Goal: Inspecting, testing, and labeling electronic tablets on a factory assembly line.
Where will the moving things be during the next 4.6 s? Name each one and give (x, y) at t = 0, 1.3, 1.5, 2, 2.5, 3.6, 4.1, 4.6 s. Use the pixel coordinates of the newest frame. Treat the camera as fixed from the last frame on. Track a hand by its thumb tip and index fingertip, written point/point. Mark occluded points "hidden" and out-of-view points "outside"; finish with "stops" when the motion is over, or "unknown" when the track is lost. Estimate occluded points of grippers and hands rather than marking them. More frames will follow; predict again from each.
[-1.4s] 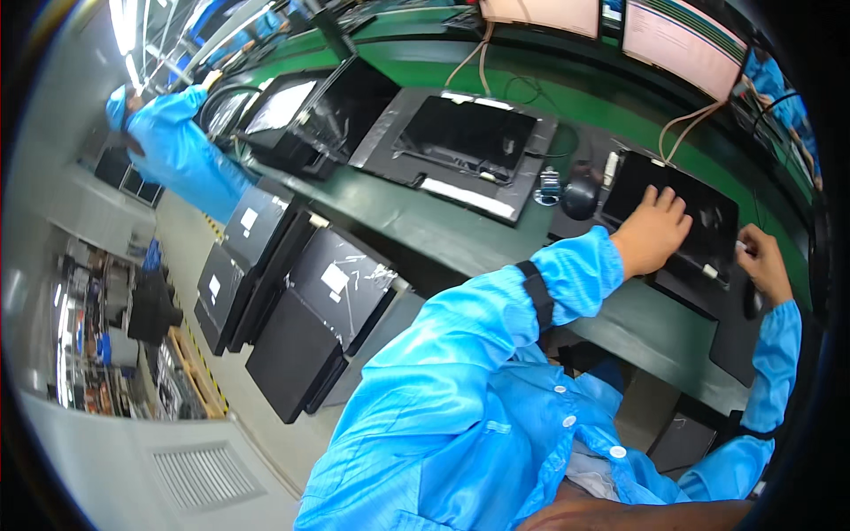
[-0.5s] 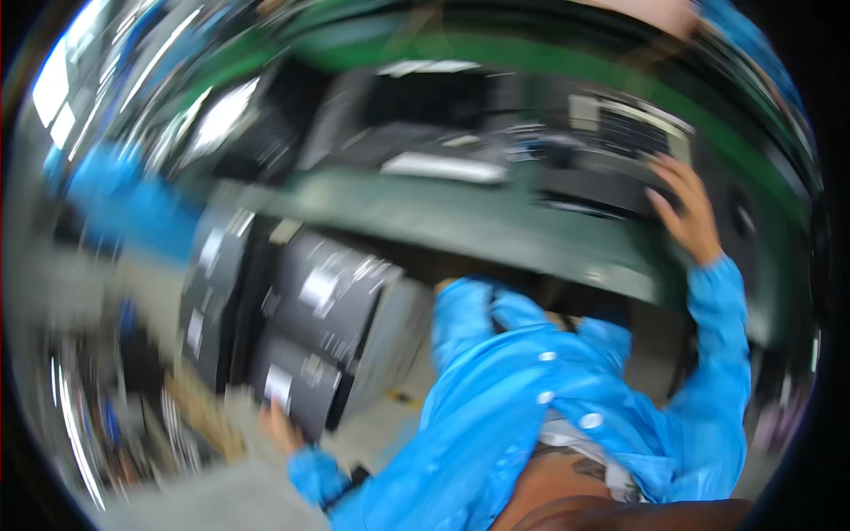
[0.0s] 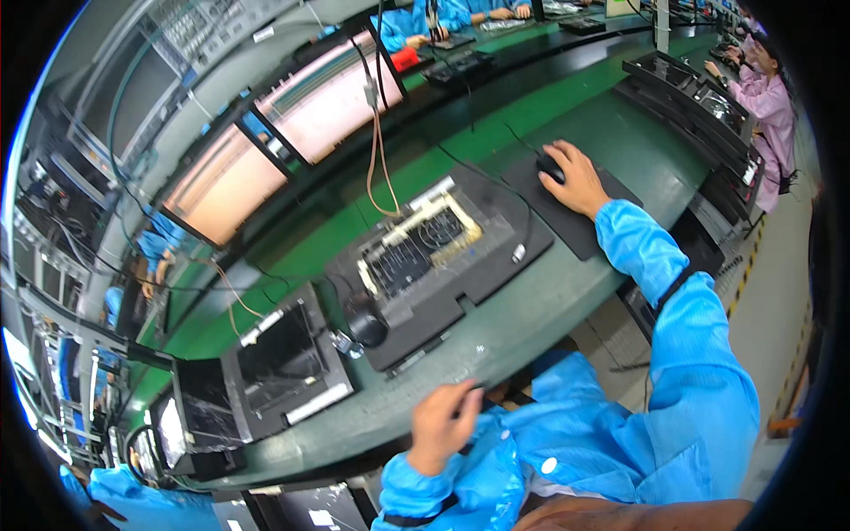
black tablet with white label: hidden (693, 253) (708, 244) (593, 330) (346, 359) (369, 344) (439, 245) (433, 246)
black cable with white plug: (519, 251) (519, 251) (519, 251) (519, 251) (473, 296) (452, 325) (495, 202) (495, 202)
left hand: (477, 396)/(472, 385) (493, 350)/(492, 345) (494, 358)/(493, 347) (566, 371)/(562, 349) (339, 390)/(343, 375) (366, 372)/(373, 355) (439, 357)/(395, 296) (429, 315)/(380, 276)
right hand: (545, 177)/(549, 147) (707, 270)/(705, 283) (739, 263)/(734, 261) (631, 235)/(612, 245) (485, 300)/(479, 288) (454, 333)/(463, 321) (505, 207)/(494, 208) (482, 221)/(485, 222)

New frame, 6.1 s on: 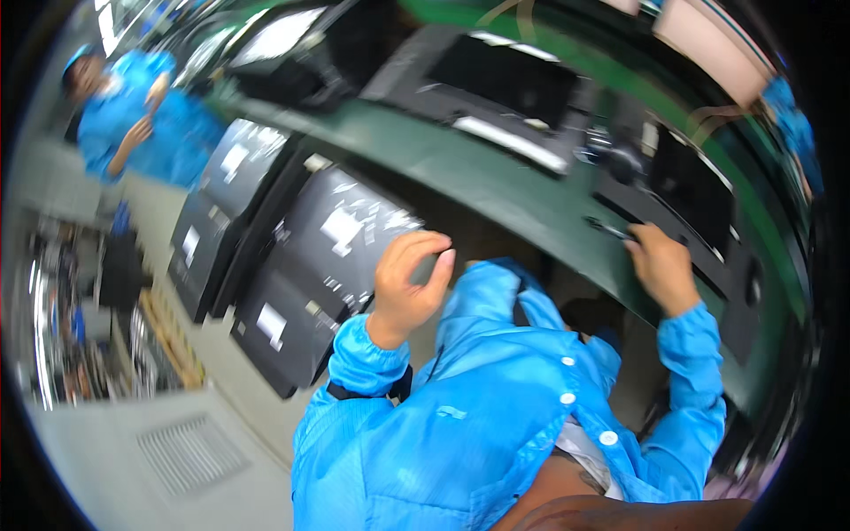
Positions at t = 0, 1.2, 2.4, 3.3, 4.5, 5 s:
black tablet with white label: (502, 82) (502, 82) (502, 82) (502, 82) (514, 74) (320, 148)
black pen: (611, 231) (324, 318) outside (370, 266) (577, 212) (577, 212)
black foam tray: hidden hidden (707, 485) (296, 291) (358, 300) (358, 300)
left hand: (444, 253)/(444, 242) (320, 361)/(264, 344) (599, 385)/(617, 369) (232, 348)/(250, 326) (509, 135)/(511, 79) (251, 145)/(269, 133)
right hand: (631, 243)/(637, 232) (301, 327)/(295, 320) (660, 523)/(673, 524) (387, 276)/(359, 275) (564, 107)/(566, 102) (625, 129)/(629, 125)

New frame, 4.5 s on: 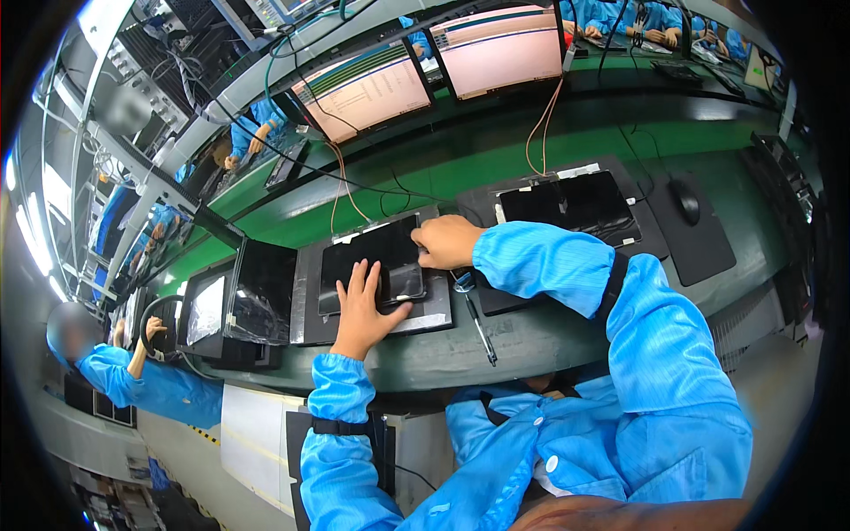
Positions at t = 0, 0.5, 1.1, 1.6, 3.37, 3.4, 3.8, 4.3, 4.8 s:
black tablet with white label: (373, 265) (284, 407) (331, 457) hidden hidden hidden hidden hidden hidden
stack of black foam trays: (784, 186) (784, 186) (784, 186) (784, 186) (782, 193) (783, 194) (790, 208) (768, 215) (764, 220)
left hand: (405, 308)/(377, 265) (240, 425)/(246, 411) (300, 471)/(307, 473) (434, 402)/(447, 406) (581, 349)/(579, 349) (580, 349)/(579, 349) (579, 354)/(578, 350) (603, 369)/(605, 365) (583, 374)/(583, 372)
right hand: (425, 256)/(426, 247) (473, 239)/(477, 227) (520, 305)/(507, 278) (759, 234)/(766, 223) (781, 236)/(785, 251) (782, 238)/(785, 251) (792, 263)/(790, 267) (764, 279)/(761, 286) (787, 249)/(790, 246)

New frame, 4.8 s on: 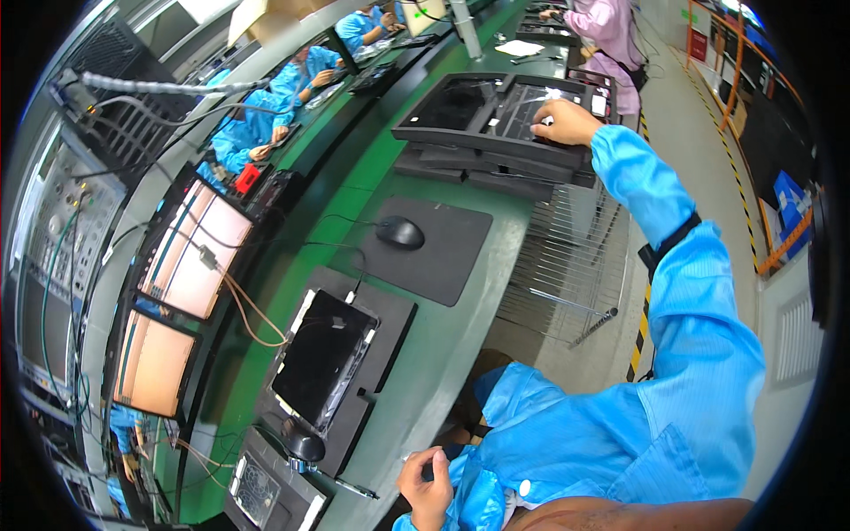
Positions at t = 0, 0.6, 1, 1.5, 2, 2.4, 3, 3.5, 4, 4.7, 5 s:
black tablet with tape tabs: (534, 113) (527, 101) (546, 73) (321, 478) outside outside outside outside (271, 514) (264, 497) (269, 502)
black cable with metal plug: hidden hidden hidden hidden (276, 429) (289, 518) (304, 512) (306, 512) (278, 467) (272, 454) hidden
left hand: (439, 452)/(438, 450) (435, 430)/(431, 427) (443, 426)/(439, 419) (400, 456)/(380, 441) outside outside outside outside (289, 526)/(287, 513) (325, 508)/(304, 515) (327, 508)/(307, 515)
right hand: (535, 132)/(537, 123) (494, 95)/(502, 92) (511, 25)/(505, 16) (221, 426)/(256, 421) (297, 437)/(289, 433) (292, 518)/(283, 512) (310, 512)/(300, 507) (312, 512)/(303, 506) (314, 507)/(280, 478) (307, 493)/(277, 468) (310, 523)/(284, 516)

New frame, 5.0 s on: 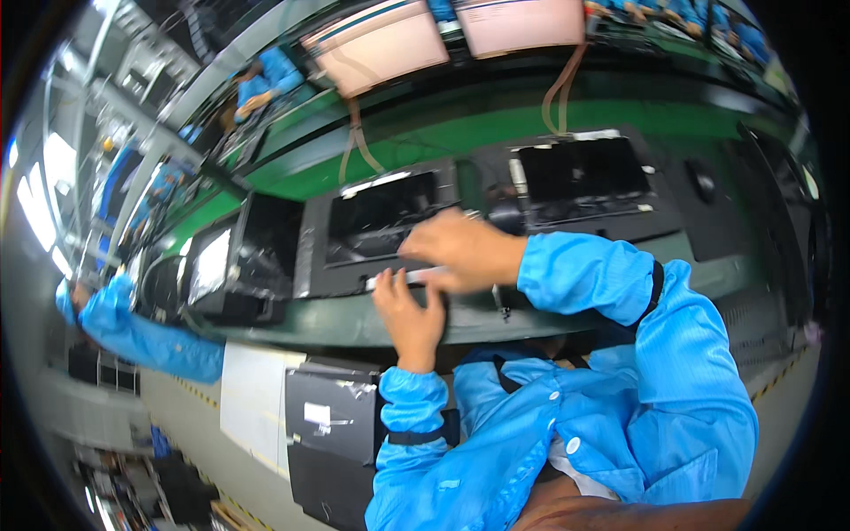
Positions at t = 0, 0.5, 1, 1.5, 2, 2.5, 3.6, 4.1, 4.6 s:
black pen: (501, 303) (501, 303) (501, 303) (501, 303) (501, 303) (501, 303) (310, 391) (403, 385) (553, 278)
left hand: (430, 285)/(401, 274) (435, 282)/(399, 263) (429, 365)/(427, 354) (403, 449)/(393, 427) (397, 447)/(391, 426) (371, 439)/(353, 429) (372, 434)/(334, 424) (363, 436)/(327, 431) (564, 322)/(563, 278)
right hand: (425, 283)/(409, 254) (621, 443)/(623, 457) (579, 444)/(560, 449) (543, 313)/(533, 299) (554, 318)/(544, 306) (556, 294)/(525, 277) (308, 409)/(312, 405) (406, 380)/(376, 373) (601, 258)/(600, 242)

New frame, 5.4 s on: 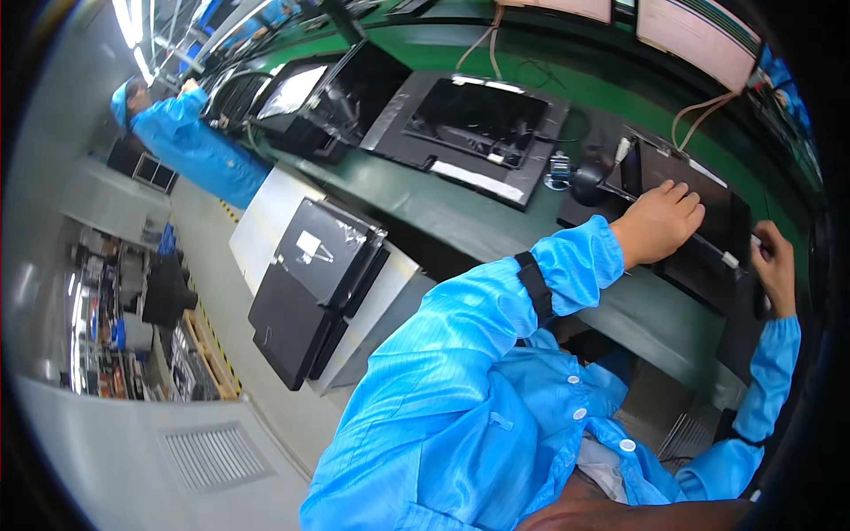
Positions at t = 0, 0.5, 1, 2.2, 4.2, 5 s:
black tablet with white label: (691, 212) (263, 260) (277, 318) hidden (316, 325) (316, 325)
black glossy tablet: hidden hidden hidden hidden (537, 313) (571, 303)
black cable with white plug: (757, 242) hidden hidden (712, 185) (578, 304) (585, 284)
left hand: (684, 229)/(697, 210) (260, 287)/(257, 277) (255, 318)/(245, 317) (600, 291)/(598, 291) (477, 330)/(478, 315) (504, 315)/(508, 296)
right hand: (755, 242)/(759, 233) (714, 238)/(718, 200) (752, 286)/(769, 269) unknown

